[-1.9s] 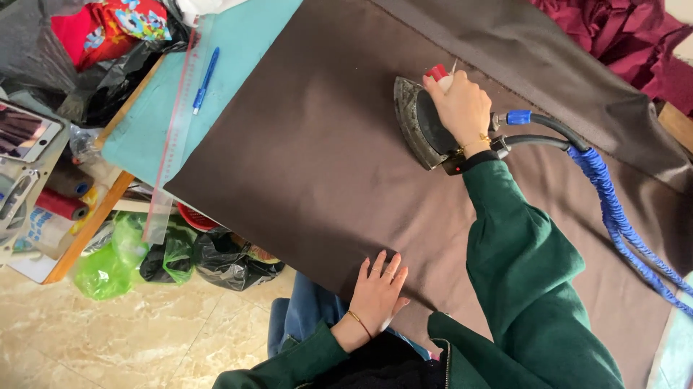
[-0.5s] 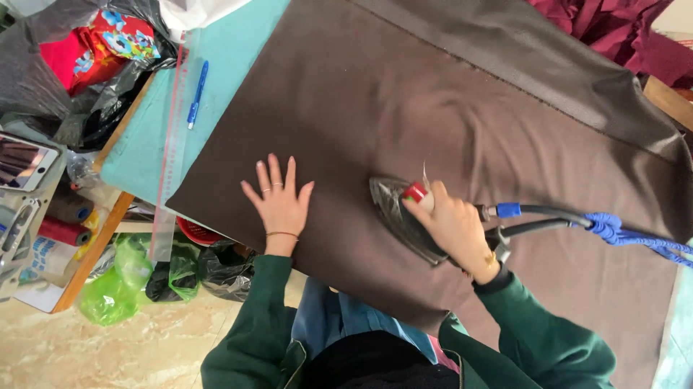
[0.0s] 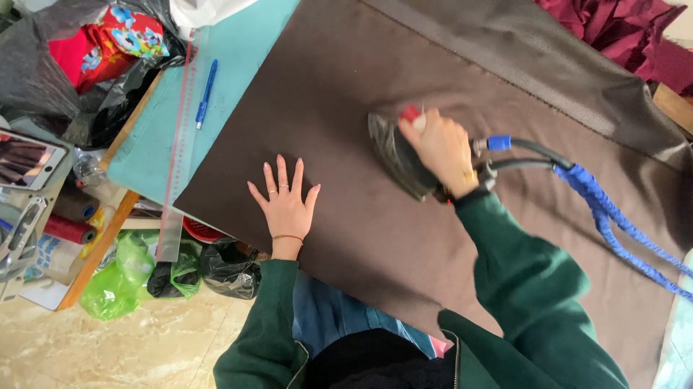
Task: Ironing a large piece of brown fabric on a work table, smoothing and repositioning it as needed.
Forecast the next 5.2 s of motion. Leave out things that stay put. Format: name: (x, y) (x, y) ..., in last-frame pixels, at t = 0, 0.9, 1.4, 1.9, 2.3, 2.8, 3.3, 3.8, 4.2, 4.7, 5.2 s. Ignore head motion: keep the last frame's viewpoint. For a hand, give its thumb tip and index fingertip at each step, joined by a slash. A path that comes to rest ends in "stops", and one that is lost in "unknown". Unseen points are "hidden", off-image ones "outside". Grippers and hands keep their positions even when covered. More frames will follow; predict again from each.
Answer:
steam iron with blue hose: (409, 156) (418, 139) (415, 257) (416, 188) (414, 190) (421, 242) (496, 254) (503, 173) (506, 132) (509, 119) (510, 117)
left hand: (319, 186)/(300, 160) (319, 186)/(299, 160) (317, 181)/(295, 154) (312, 178)/(289, 152) (311, 177)/(287, 151) (310, 178)/(288, 152) (343, 138)/(327, 111) (339, 95)/(329, 71) (350, 96)/(335, 71) (471, 310)/(487, 276) (495, 320)/(498, 284)
right hand: (400, 124)/(428, 129) (404, 101)/(433, 106) (403, 249)/(431, 241) (405, 166)/(433, 165) (405, 169)/(432, 166) (410, 233)/(437, 231) (492, 236)/(520, 247) (501, 144)/(528, 155) (506, 93)/(530, 107) (510, 76)/(536, 92) (512, 75)/(533, 92)

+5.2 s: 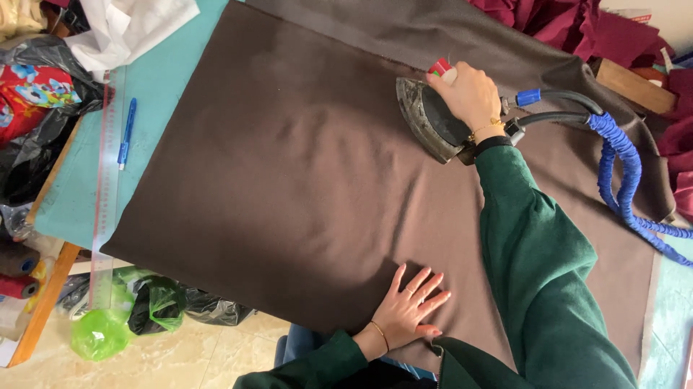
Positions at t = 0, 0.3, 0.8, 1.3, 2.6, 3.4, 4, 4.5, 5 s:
steam iron with blue hose: (437, 118) (426, 161) (400, 185) (399, 151) (355, 201) (330, 132) (327, 191) (286, 193) (229, 115)
left hand: (441, 334)/(449, 292) (436, 327)/(445, 307) (426, 325)/(423, 334) (427, 333)/(432, 330) (265, 240)/(236, 219) (264, 240)/(233, 219) (242, 230)/(207, 210) (195, 212)/(163, 193) (189, 212)/(159, 194)
right hand: (429, 75)/(456, 89) (418, 130)/(444, 134) (389, 164)/(418, 160) (387, 118)/(420, 127) (334, 186)/(366, 176) (304, 99)/(337, 95) (307, 172)/(340, 161) (268, 173)/(298, 163) (194, 77)/(231, 81)

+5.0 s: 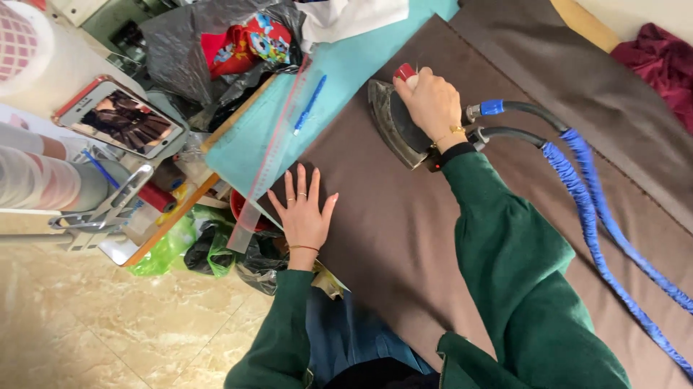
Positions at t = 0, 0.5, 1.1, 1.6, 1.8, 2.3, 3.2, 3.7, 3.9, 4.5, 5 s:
steam iron with blue hose: (405, 121) (405, 120) (391, 175) (376, 141) (375, 141) (376, 141) (346, 191) (346, 185) (347, 186) (328, 232) (313, 214)
left hand: (336, 195)/(316, 168) (335, 194)/(314, 167) (336, 193)/(312, 168) (337, 194)/(311, 169) (337, 193)/(311, 170) (332, 193)/(310, 173) (241, 211)/(226, 203) (244, 223)/(219, 212) (246, 233)/(221, 223) (299, 265)/(290, 255) (298, 261)/(291, 252)
right hand: (396, 78)/(421, 92) (395, 80)/(420, 90) (376, 148)/(404, 149) (359, 112)/(388, 112) (360, 115)/(386, 113) (357, 113)/(386, 107) (328, 169)/(358, 165) (327, 164)/(357, 156) (328, 165)/(355, 155) (309, 220)/(336, 208) (290, 201)/(321, 192)

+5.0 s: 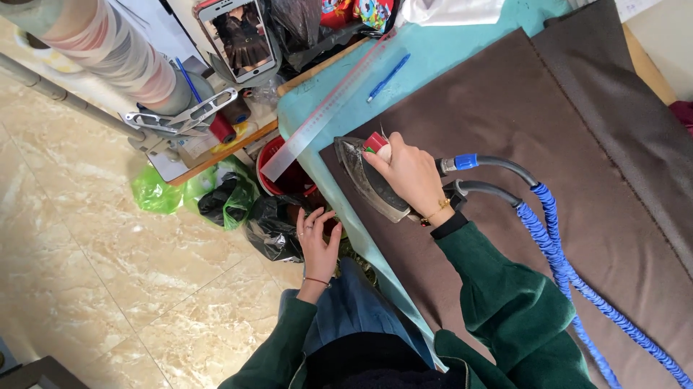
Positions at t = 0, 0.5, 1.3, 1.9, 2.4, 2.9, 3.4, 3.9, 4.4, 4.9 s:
steam iron with blue hose: (379, 176) (383, 182) (390, 160) (393, 159) (423, 235) (440, 221) (415, 136) (429, 179) (438, 142) (453, 114)
left hand: (337, 223)/(333, 213) (338, 229)/(332, 218) (346, 228)/(343, 218) (340, 231)/(337, 221) (371, 224)/(364, 197) (360, 209)/(354, 201) (364, 209)/(349, 200) (374, 198)/(358, 182) (373, 191)/(358, 163) (372, 190)/(359, 162)
right hand: (363, 157)/(390, 157) (368, 163)/(393, 162) (376, 136)/(404, 138) (378, 134)/(404, 135) (412, 226)/(440, 221) (431, 211)/(457, 202) (405, 101)/(431, 107) (420, 150)/(445, 157) (428, 108)/(457, 114) (449, 74)/(475, 84)

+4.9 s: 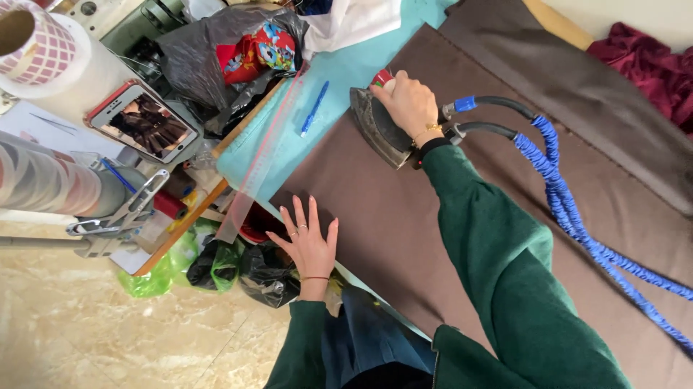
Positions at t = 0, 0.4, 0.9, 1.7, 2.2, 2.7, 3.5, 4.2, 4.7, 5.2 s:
steam iron with blue hose: (388, 124) (395, 176) (398, 195) (400, 108) (402, 111) (418, 185) (423, 88) (427, 95) (436, 135) (444, 63)
left hand: (336, 220)/(314, 197) (335, 217)/(312, 196) (321, 188)/(297, 171) (321, 190)/(296, 174) (319, 190)/(296, 174) (317, 189)/(297, 170) (317, 182)/(297, 164) stops
right hand: (370, 90)/(399, 91) (380, 148)/(405, 149) (384, 175)/(409, 172) (386, 79)/(409, 81) (387, 81)/(411, 83) (406, 177)/(433, 172) (415, 56)/(439, 58) (416, 63)/(441, 65) (422, 123)/(453, 104) (439, 25)/(462, 36)

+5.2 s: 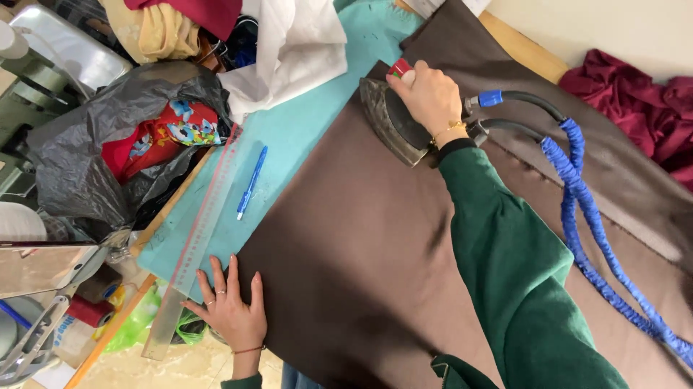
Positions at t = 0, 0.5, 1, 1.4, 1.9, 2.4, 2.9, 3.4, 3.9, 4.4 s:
steam iron with blue hose: (400, 119) (400, 116) (409, 103) (409, 152) (427, 312) (474, 209) (487, 170) (483, 182) (455, 359) (479, 315)
left hand: (256, 275)/(233, 257) (254, 276)/(232, 257) (254, 277)/(231, 258) (257, 275)/(234, 257) (259, 271)/(235, 254) (258, 273)/(233, 255) (257, 273)/(233, 256) (259, 275)/(235, 257) (259, 273)/(228, 255) outside/(426, 370)
right hand: (389, 78)/(418, 88) (391, 75)/(419, 86) (403, 55)/(427, 69) (404, 112)/(429, 118) (416, 315)/(449, 306) (489, 185)/(482, 177) (491, 129)/(513, 143) (483, 140)/(504, 155) (443, 356)/(475, 348) (470, 294)/(505, 295)

